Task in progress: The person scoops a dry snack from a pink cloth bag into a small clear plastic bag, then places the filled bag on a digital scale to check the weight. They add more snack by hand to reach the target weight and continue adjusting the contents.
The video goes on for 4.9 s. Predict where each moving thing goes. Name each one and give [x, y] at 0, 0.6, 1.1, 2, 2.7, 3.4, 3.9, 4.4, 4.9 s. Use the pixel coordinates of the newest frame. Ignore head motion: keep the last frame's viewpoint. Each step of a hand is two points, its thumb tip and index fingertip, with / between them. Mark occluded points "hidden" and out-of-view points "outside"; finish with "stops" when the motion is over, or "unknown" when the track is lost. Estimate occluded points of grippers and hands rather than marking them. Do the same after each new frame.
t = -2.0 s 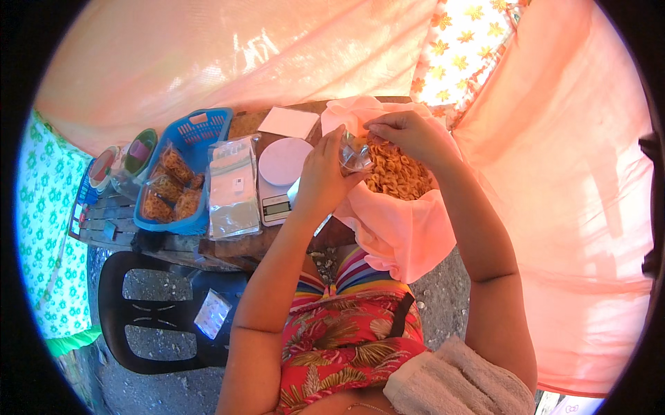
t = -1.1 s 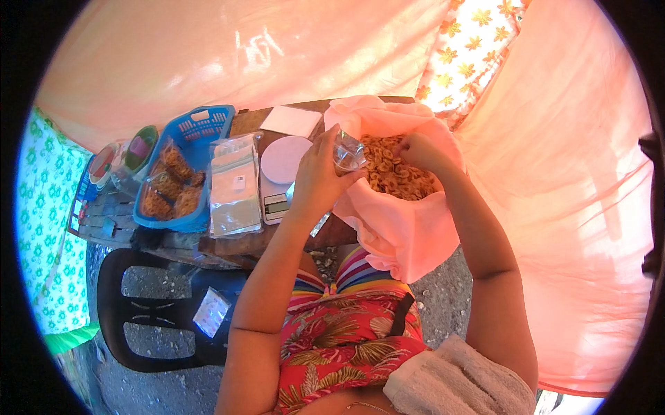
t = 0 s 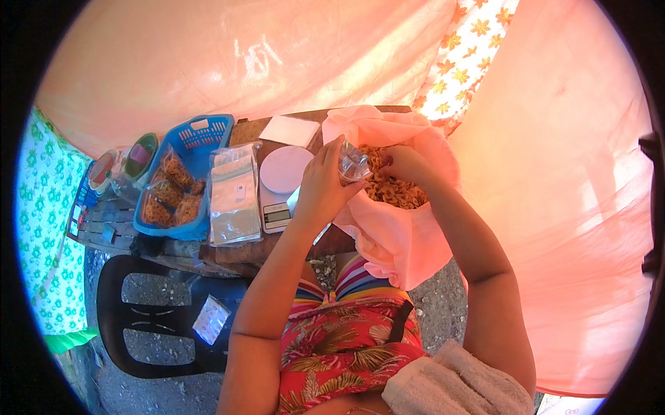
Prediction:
small clear plastic snack pouch: [351, 166] [353, 165] [353, 165] [339, 159] [328, 160] [335, 161] [335, 155] [341, 158] [344, 156]
left hand: [363, 182]/[342, 136] [363, 181]/[342, 134] [362, 182]/[341, 137] [356, 175]/[327, 130] [347, 175]/[316, 130] [349, 179]/[323, 133] [351, 170]/[322, 126] [353, 177]/[329, 132] [357, 174]/[333, 128]
right hand: [383, 169]/[384, 165] [392, 149]/[392, 141] [385, 166]/[384, 159] [388, 156]/[385, 153] [360, 173]/[356, 173] [359, 146]/[358, 144] [370, 160]/[368, 156] [378, 146]/[380, 149] [375, 165]/[380, 160]

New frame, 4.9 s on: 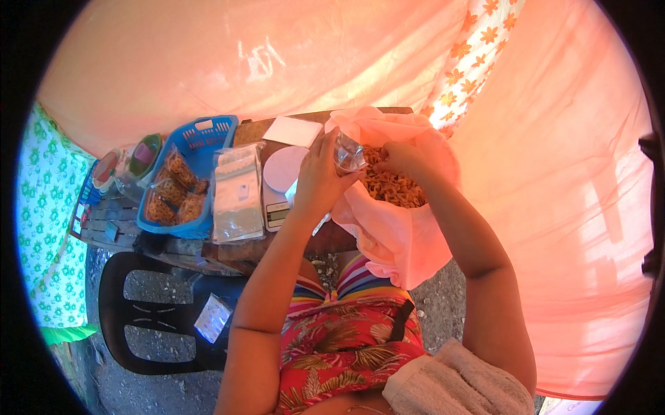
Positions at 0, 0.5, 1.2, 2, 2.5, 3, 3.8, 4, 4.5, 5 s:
right hand: [378, 166]/[382, 161] [383, 189]/[381, 179] [400, 166]/[397, 161] [400, 161]/[401, 157] [383, 145]/[378, 141] [415, 169]/[408, 163] [388, 183]/[381, 180] [393, 171]/[389, 168] [395, 171]/[393, 166] [385, 178]/[385, 170]

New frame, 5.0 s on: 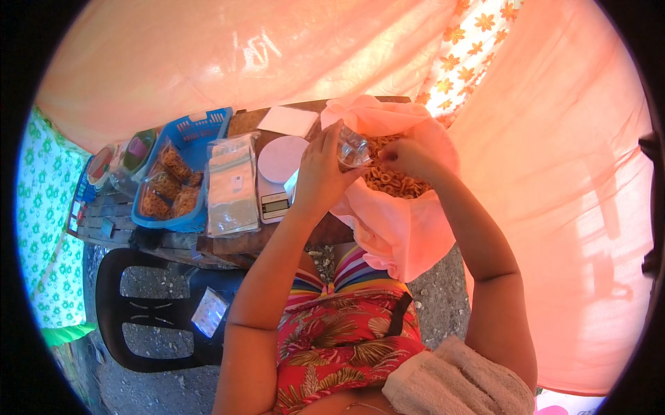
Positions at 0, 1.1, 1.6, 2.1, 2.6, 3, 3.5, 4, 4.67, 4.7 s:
right hand: [383, 167]/[382, 159] [401, 137]/[397, 135] [402, 126]/[399, 126] [387, 124]/[380, 121] [390, 134]/[383, 126] [407, 155]/[405, 148] [403, 157]/[403, 152] [410, 165]/[411, 161] [414, 158]/[412, 152] [413, 158]/[412, 153]

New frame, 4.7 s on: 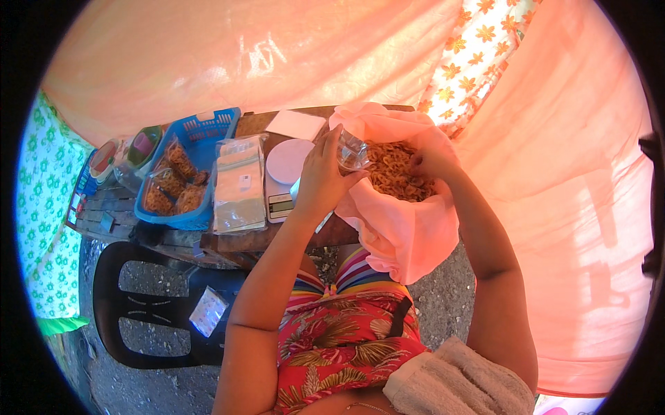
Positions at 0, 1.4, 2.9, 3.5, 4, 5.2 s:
small clear plastic snack pouch: [351, 154] [334, 122] [297, 123] [332, 106] [327, 108] [294, 123]
left hand: [364, 173]/[340, 126] [294, 161]/[294, 161] [291, 171]/[275, 153] [311, 217]/[304, 202] [283, 158]/[268, 148] [261, 131]/[250, 125]
right hand: [416, 165]/[415, 160] [357, 111]/[353, 104] [309, 108]/[305, 99] [358, 101]/[356, 93] [352, 106]/[351, 97] [307, 109]/[304, 103]

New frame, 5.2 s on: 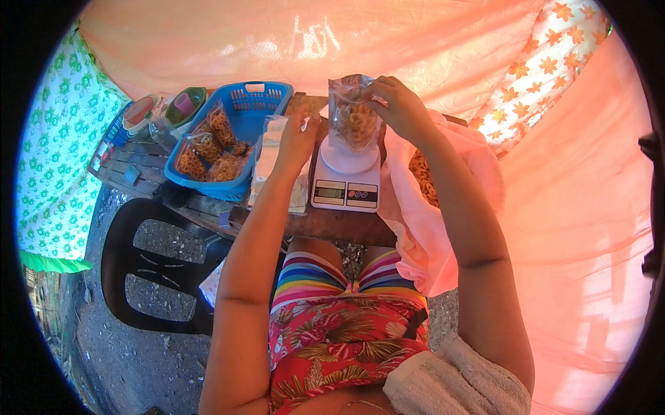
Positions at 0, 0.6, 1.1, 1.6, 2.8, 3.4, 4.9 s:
beige towel: [457, 382] [457, 382] [457, 382] [457, 382] [457, 382] [457, 382] [470, 391]
left hand: [317, 115]/[305, 106] [320, 104]/[315, 99] [327, 101]/[325, 96] [315, 104]/[301, 91] [410, 171]/[414, 155] [409, 179]/[415, 165] [476, 356]/[480, 348]
right hand: [371, 103]/[369, 96] [366, 110]/[362, 90] [362, 95]/[357, 76] [444, 154]/[444, 142] [448, 181]/[443, 175] [465, 171]/[463, 168] [459, 170]/[459, 173]

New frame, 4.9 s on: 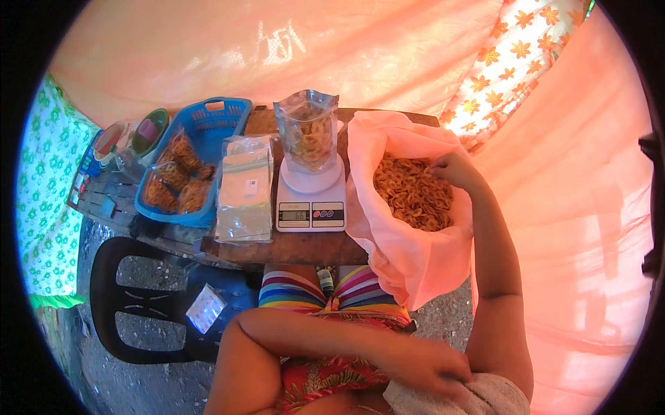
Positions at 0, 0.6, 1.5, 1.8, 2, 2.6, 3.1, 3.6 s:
beige towel: [462, 397] outside hidden hidden hidden [407, 407] [417, 395] [417, 395]
left hand: [458, 376]/[464, 365] outside/[566, 382] outside unknown
right hand: [431, 172]/[432, 175] [429, 166]/[431, 169] [429, 170]/[430, 171] [426, 172]/[426, 170] [426, 172]/[426, 171] [438, 173]/[438, 172] [431, 164]/[431, 164] [420, 149]/[418, 148]

